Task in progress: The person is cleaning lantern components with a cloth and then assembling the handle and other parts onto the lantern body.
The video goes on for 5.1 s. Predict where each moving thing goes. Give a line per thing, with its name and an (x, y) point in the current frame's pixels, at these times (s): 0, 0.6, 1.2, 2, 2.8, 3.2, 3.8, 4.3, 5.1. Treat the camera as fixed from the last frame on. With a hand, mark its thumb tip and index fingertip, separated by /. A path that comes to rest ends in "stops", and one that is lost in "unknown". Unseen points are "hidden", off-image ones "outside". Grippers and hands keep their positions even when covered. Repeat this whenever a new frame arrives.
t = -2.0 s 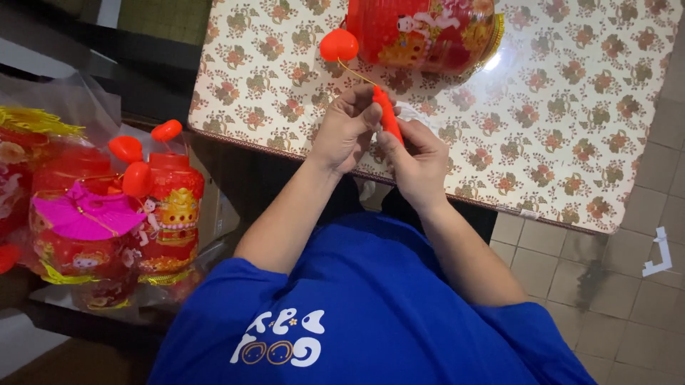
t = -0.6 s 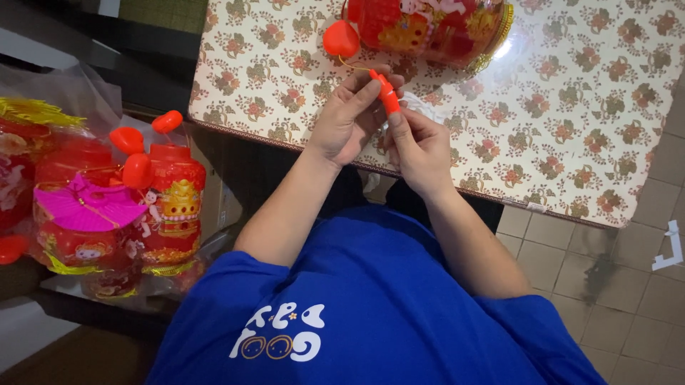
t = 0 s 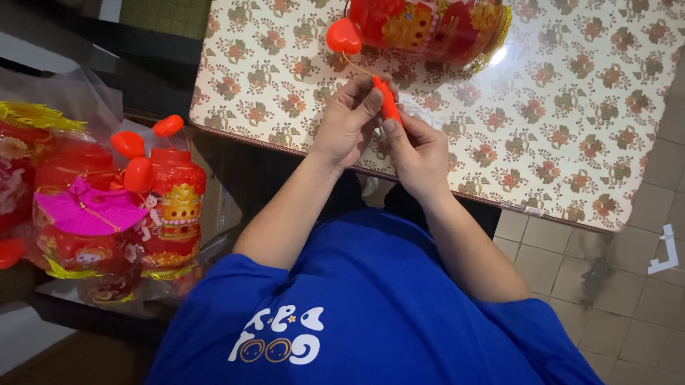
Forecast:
right hand: (384, 121)/(386, 107) (396, 114)/(386, 140) (395, 111)/(379, 136) (392, 118)/(380, 133) (386, 120)/(380, 137) (392, 116)/(378, 137) (384, 119)/(381, 126) (378, 125)/(382, 129) (386, 120)/(377, 130)

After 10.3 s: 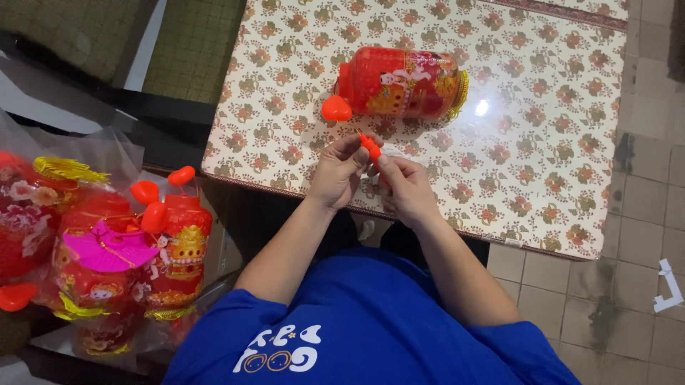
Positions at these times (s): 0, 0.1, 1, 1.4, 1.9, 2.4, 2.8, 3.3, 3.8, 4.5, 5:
red plastic handle tube: (376, 156) (377, 159) (418, 139) (398, 154) (413, 153) (406, 158) (403, 157) (398, 159) (401, 160) (409, 155) (420, 149)
red handle cap with cord: (365, 141) (366, 142) (393, 122) (373, 143) (374, 148) (373, 148) (370, 147) (369, 147) (369, 146) (365, 143) (371, 146)
left hand: (369, 149)/(371, 135) (369, 148)/(371, 134) (393, 126)/(402, 108) (375, 144)/(370, 134) (376, 147)/(374, 136) (370, 145)/(369, 136) (364, 145)/(366, 137) (363, 144)/(366, 135) (363, 145)/(364, 134) (358, 139)/(361, 131) (361, 142)/(356, 132)
right hand: (381, 155)/(373, 175) (382, 156)/(375, 176) (421, 132)/(426, 160) (414, 149)/(401, 151) (427, 144)/(418, 146) (420, 153)/(417, 151) (415, 157)/(415, 156) (415, 152)/(407, 159) (404, 161)/(411, 155) (407, 159)/(416, 150) (421, 150)/(438, 137)

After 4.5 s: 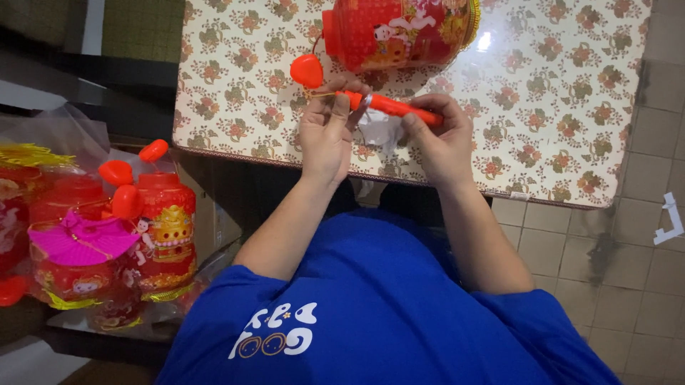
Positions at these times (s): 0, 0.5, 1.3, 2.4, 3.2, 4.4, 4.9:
red plastic handle tube: (404, 110) (416, 102) (448, 81) (432, 86) (430, 87) (396, 114) (377, 116)
red handle cap with cord: (351, 99) (358, 102) (357, 98) hidden hidden (344, 88) (341, 89)
blue AA battery: hidden hidden (389, 107) (411, 86) (411, 91) (405, 95) (405, 95)
left hand: (343, 95)/(346, 85) (346, 99)/(339, 87) (376, 117)/(378, 105) (390, 95)/(398, 91) (390, 110)/(408, 73) (349, 69)/(339, 70) (337, 80)/(326, 69)
right hand: (401, 115)/(411, 103) (417, 103)/(436, 84) (454, 82)/(466, 49) (415, 102)/(411, 85) (407, 105)/(411, 86) (400, 119)/(405, 111) (379, 123)/(391, 118)

